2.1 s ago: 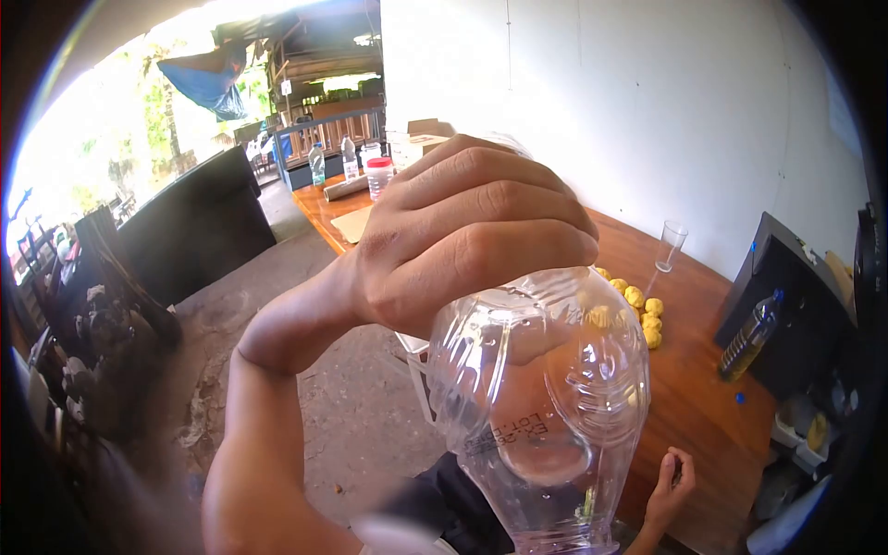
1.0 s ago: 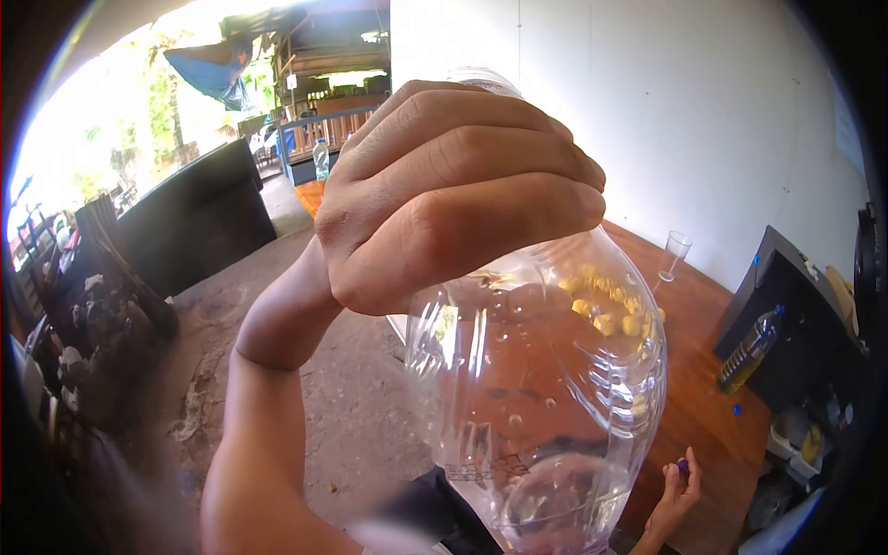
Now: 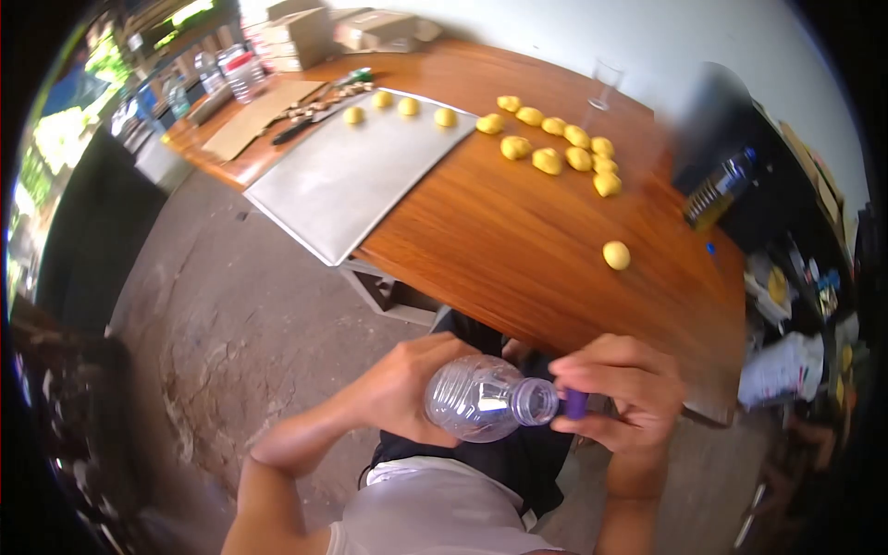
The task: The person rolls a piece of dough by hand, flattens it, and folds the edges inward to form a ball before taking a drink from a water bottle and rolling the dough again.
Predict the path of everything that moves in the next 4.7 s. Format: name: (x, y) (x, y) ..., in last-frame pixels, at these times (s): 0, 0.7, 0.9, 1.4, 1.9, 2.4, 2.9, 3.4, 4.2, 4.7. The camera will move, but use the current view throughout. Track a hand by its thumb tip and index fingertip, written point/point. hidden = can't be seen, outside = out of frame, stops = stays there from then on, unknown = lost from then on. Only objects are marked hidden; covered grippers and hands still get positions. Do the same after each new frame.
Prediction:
clear plastic water bottle: (469, 397) (460, 397) (470, 377) (684, 87) (668, 141) (662, 150) stops
purple bottle cap: (574, 402) (554, 379) (596, 368) outside hidden hidden hidden hidden hidden hidden
smooth yellow dough ball: (616, 255) (616, 255) (616, 255) (616, 255) (616, 255) (616, 255) (619, 263) (607, 260) (605, 248) (598, 262)
left hand: (464, 436)/(488, 367) (482, 429)/(486, 379) (505, 408)/(509, 353) (692, 78)/(661, 48) (681, 119)/(662, 100) (609, 171)/(598, 177) (567, 196)/(557, 201) (570, 198)/(564, 201) stops
right hand: (551, 429)/(563, 375) (548, 403)/(550, 370) (599, 391)/(596, 356) (658, 354)/(659, 364) (651, 351)/(656, 359) (647, 335)/(653, 325) (612, 274)/(615, 246) (585, 258)/(584, 241) (584, 241)/(585, 226) (575, 255)/(576, 239)

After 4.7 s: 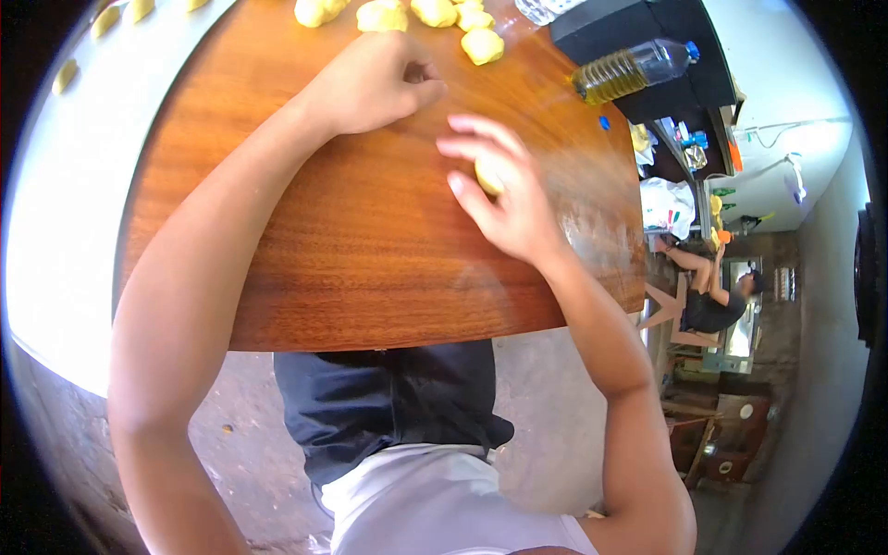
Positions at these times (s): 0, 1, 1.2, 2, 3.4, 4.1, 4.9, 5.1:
smooth yellow dough ball: (493, 175) (515, 196) (527, 170) (546, 190) (522, 184) stops
right hand: (461, 178)/(459, 150) (489, 216)/(485, 186) (505, 170)/(506, 135) (518, 173)/(521, 153) (590, 185)/(609, 158) (578, 194)/(603, 160) stops

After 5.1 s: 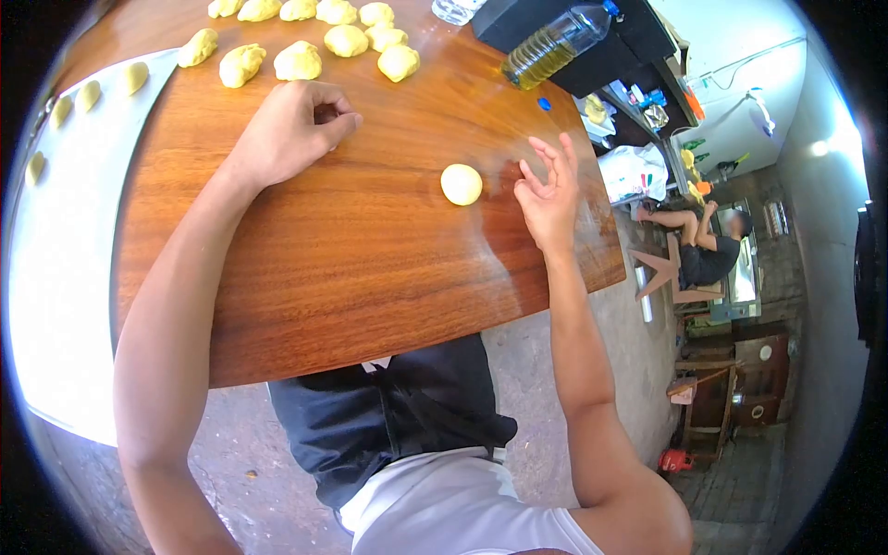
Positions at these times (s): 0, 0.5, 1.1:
right hand: (519, 178)/(533, 144) (515, 181)/(523, 180) (461, 214)/(448, 167)

